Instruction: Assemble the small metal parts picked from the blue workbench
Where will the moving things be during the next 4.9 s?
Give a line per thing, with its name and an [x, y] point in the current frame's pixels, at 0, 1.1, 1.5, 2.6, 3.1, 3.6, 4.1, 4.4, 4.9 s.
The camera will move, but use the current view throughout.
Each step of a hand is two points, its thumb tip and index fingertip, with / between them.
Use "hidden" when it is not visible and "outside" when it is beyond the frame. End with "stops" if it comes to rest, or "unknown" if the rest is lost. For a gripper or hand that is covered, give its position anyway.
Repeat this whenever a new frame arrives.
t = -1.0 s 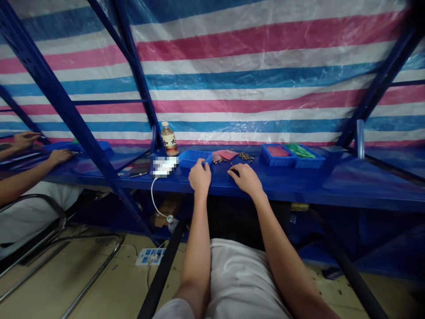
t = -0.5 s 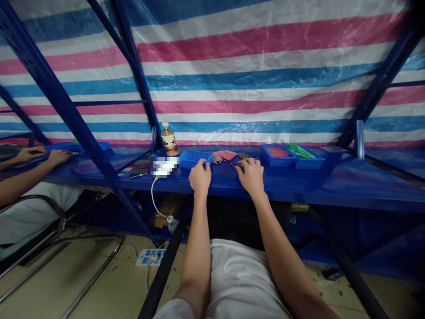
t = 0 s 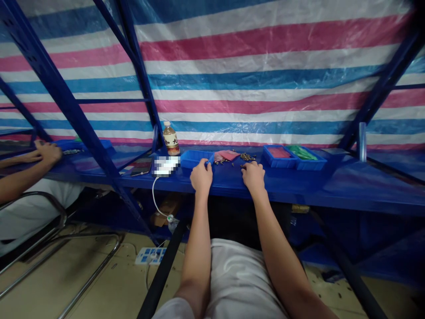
small metal part: [244, 167] [244, 166] [242, 166] [245, 170] [247, 170] [242, 168] [240, 167] [219, 160] hidden
left hand: [210, 164]/[208, 161] [213, 160]/[204, 154] [234, 169]/[237, 162] [201, 157]/[203, 160] [219, 159]/[221, 158] [241, 171]/[244, 166] [240, 168]/[242, 169] [221, 157]/[223, 157] [199, 159]/[200, 158]
right hand: [244, 169]/[242, 168] [246, 169]/[240, 158] [241, 168]/[239, 156] [245, 172]/[244, 168] [248, 171]/[248, 172] [244, 167]/[241, 168] stops

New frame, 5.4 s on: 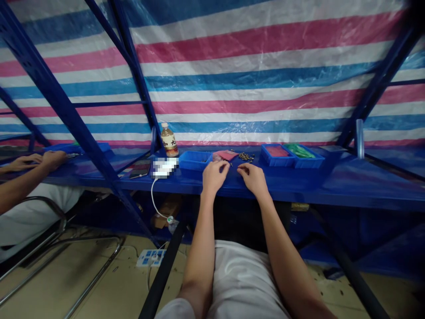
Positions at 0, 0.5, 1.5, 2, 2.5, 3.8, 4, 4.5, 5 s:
left hand: [228, 165]/[230, 164] [239, 170]/[240, 171] [199, 161]/[201, 161] [220, 161]/[222, 160] [238, 171]/[240, 166] [238, 169]/[241, 168] [238, 169]/[240, 168] [233, 166]/[235, 164] [232, 164]/[233, 163]

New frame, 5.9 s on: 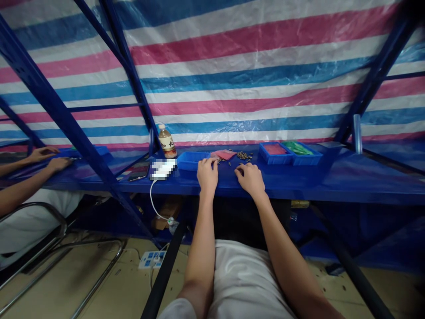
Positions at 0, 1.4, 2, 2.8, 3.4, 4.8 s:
left hand: [217, 162]/[218, 161] [199, 162]/[202, 161] [201, 162]/[203, 161] [222, 163]/[223, 163] [231, 171]/[231, 167] [232, 172]/[233, 170]

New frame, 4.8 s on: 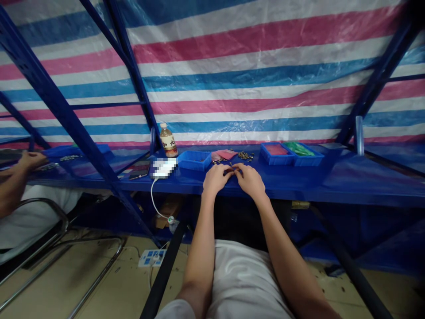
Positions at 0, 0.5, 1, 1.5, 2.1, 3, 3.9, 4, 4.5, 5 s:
left hand: [233, 172]/[234, 170] [233, 172]/[234, 170] [227, 168]/[228, 167] [205, 159]/[205, 159] [201, 159]/[202, 161] [204, 160]/[204, 161] [224, 159]/[226, 161] [231, 159]/[232, 164] [231, 161]/[232, 165] [207, 155]/[206, 154]
right hand: [237, 172]/[232, 167] [237, 171]/[232, 168] [236, 170]/[233, 170] [236, 170]/[233, 171] [236, 170]/[233, 171] [228, 165]/[229, 161] [234, 163]/[232, 164] stops

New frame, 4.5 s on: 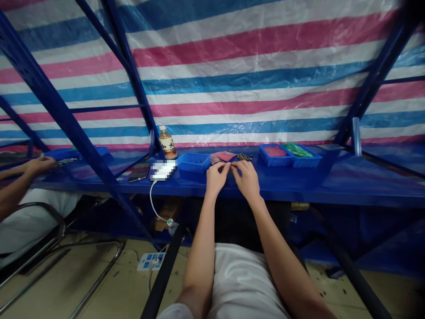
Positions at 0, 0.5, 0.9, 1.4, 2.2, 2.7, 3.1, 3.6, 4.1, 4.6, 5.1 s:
left hand: [230, 163]/[231, 167] [205, 157]/[204, 156] [198, 161]/[198, 162] [198, 161]/[200, 160] [230, 170]/[231, 170] [231, 172]/[232, 169] [229, 170]/[231, 168] [229, 172]/[231, 169] [201, 160]/[202, 159] stops
right hand: [234, 167]/[230, 164] [232, 168]/[228, 168] [232, 168]/[230, 169] [239, 169]/[239, 164] [235, 172]/[234, 171] [235, 170]/[230, 169] [234, 171]/[229, 163] [232, 173]/[227, 164] [231, 171]/[228, 167] [229, 172]/[227, 169] [219, 171]/[215, 166]

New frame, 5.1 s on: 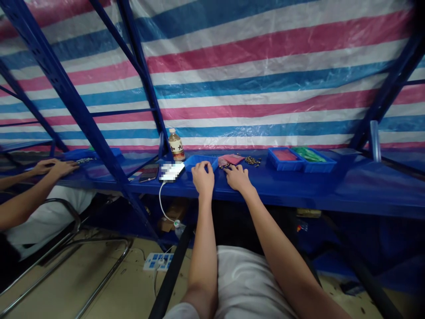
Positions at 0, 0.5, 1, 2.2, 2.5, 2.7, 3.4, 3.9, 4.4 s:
small metal part: hidden [231, 172] [240, 176] [238, 175] [238, 173] [237, 173] [200, 164] hidden hidden
left hand: [208, 164]/[210, 163] [208, 165]/[210, 164] [209, 166]/[211, 165] [236, 173]/[237, 174] [238, 173]/[238, 176] [237, 173]/[237, 176] [200, 163]/[199, 163] [203, 163]/[204, 163] [203, 164]/[204, 162]
right hand: [227, 173]/[223, 169] [230, 174]/[228, 173] [244, 176]/[241, 177] [241, 176]/[240, 178] [241, 174]/[239, 176] [241, 174]/[238, 173] [239, 175]/[238, 177] [238, 175]/[238, 178] [246, 170]/[250, 162]

